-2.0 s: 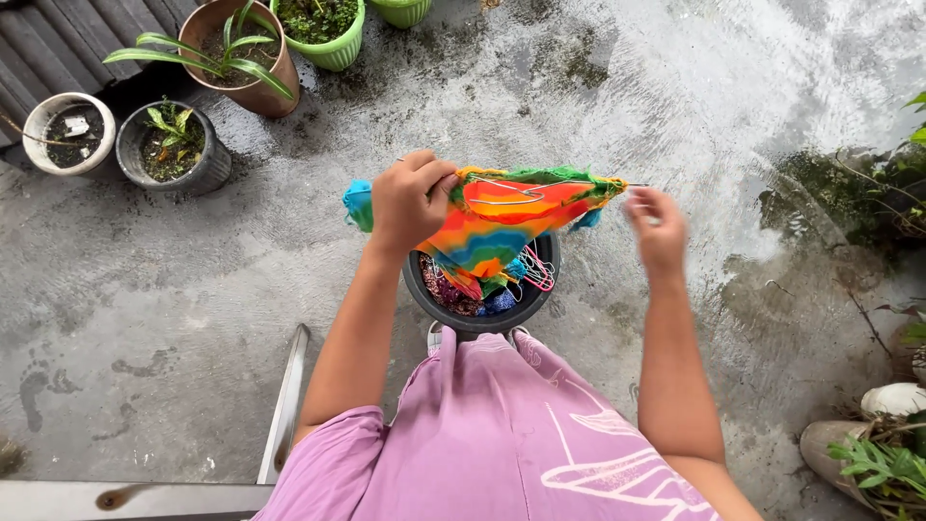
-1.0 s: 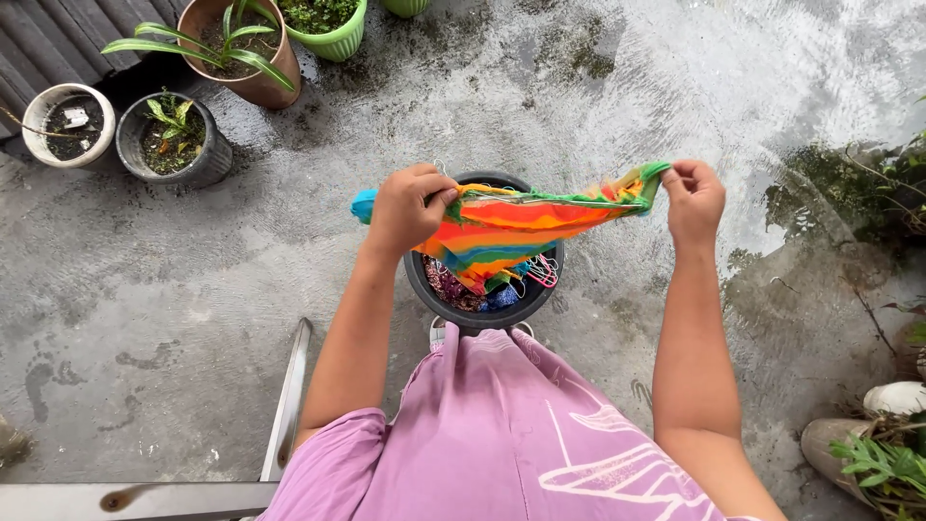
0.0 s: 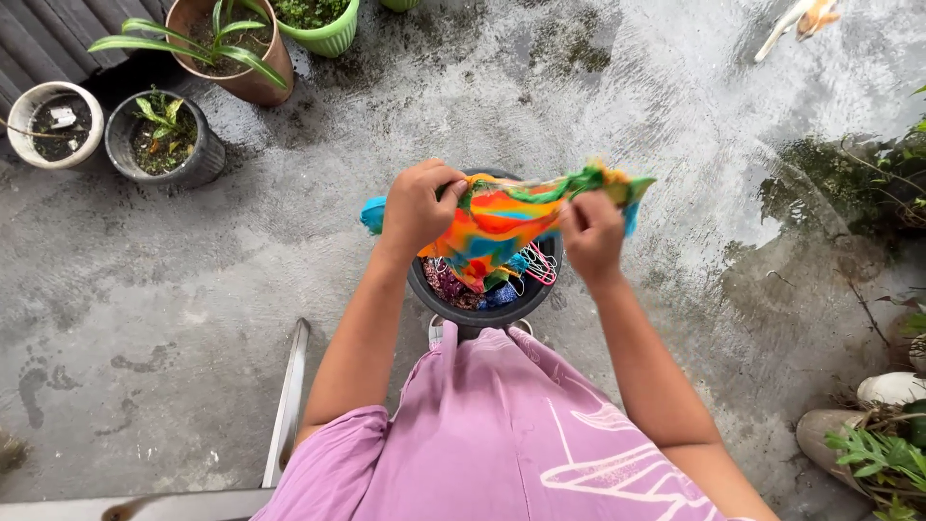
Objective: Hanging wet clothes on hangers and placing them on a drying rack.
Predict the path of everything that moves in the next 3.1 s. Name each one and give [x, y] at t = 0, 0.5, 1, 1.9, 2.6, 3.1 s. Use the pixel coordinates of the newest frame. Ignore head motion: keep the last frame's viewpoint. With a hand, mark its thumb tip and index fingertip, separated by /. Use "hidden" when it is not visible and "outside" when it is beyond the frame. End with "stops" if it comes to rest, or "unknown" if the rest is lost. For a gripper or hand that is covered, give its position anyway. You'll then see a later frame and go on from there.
rainbow striped dress: [499, 227] [505, 232] [508, 219] [525, 206] [539, 213] [525, 209]
thin metal wire hanger: [521, 187] [522, 200] [539, 161] [655, 144] [597, 139] [542, 134]
left hand: [462, 183]/[466, 187] [460, 187]/[466, 190] [465, 156]/[463, 159] [392, 152]/[395, 149] [461, 150]/[461, 153] [430, 151]/[430, 156]
right hand: [566, 202]/[570, 215] [595, 201]/[596, 217] [609, 168]/[629, 175] [698, 173]/[710, 177] [699, 175]/[695, 168] [701, 180]/[704, 180]

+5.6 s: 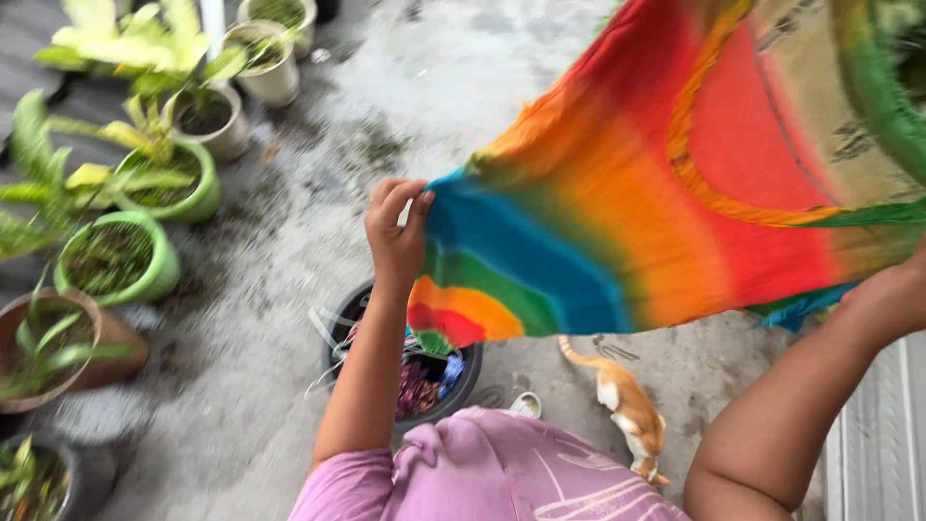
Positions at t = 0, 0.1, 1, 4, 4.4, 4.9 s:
rainbow striped dress: [644, 203] [672, 212] outside outside outside outside
left hand: [428, 191]/[430, 187] [467, 185]/[469, 182] [825, 190]/[825, 192] outside outside [896, 344]/outside

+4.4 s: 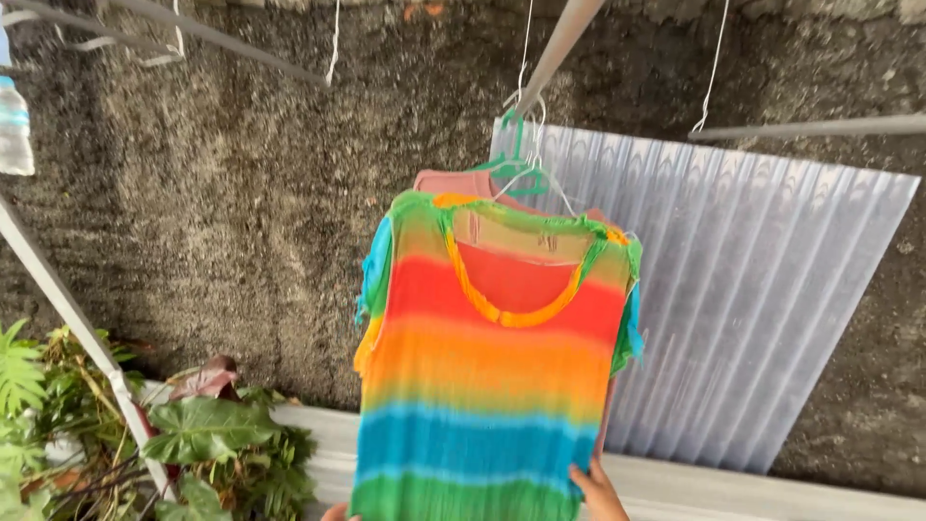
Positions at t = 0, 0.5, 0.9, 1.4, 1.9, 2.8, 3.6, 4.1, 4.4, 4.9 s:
rainbow striped dress: [489, 376] [508, 397] [501, 400] [491, 415] [514, 454] [550, 465] [555, 489] outside outside outside
left hand: [366, 492]/[364, 491] outside/[358, 520] [379, 519]/outside outside outside outside outside outside outside outside
right hand: [571, 462]/[576, 443] outside outside outside outside outside outside outside outside outside

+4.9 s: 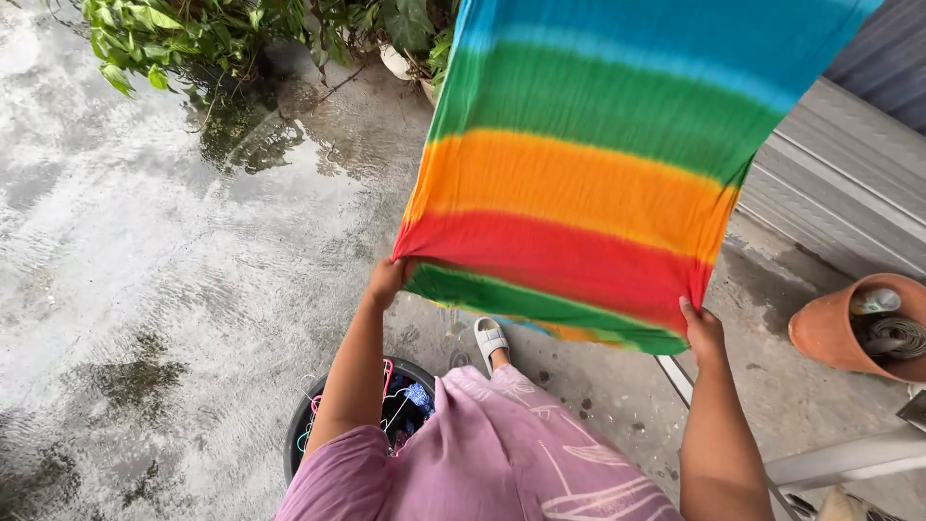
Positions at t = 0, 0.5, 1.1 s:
rainbow striped dress: [600, 159] [604, 171] [588, 190]
left hand: [406, 252]/[410, 270] [376, 255]/[372, 257] [375, 238]/[360, 256]
right hand: [678, 294]/[681, 305] [707, 321]/[710, 311] [730, 282]/[734, 315]

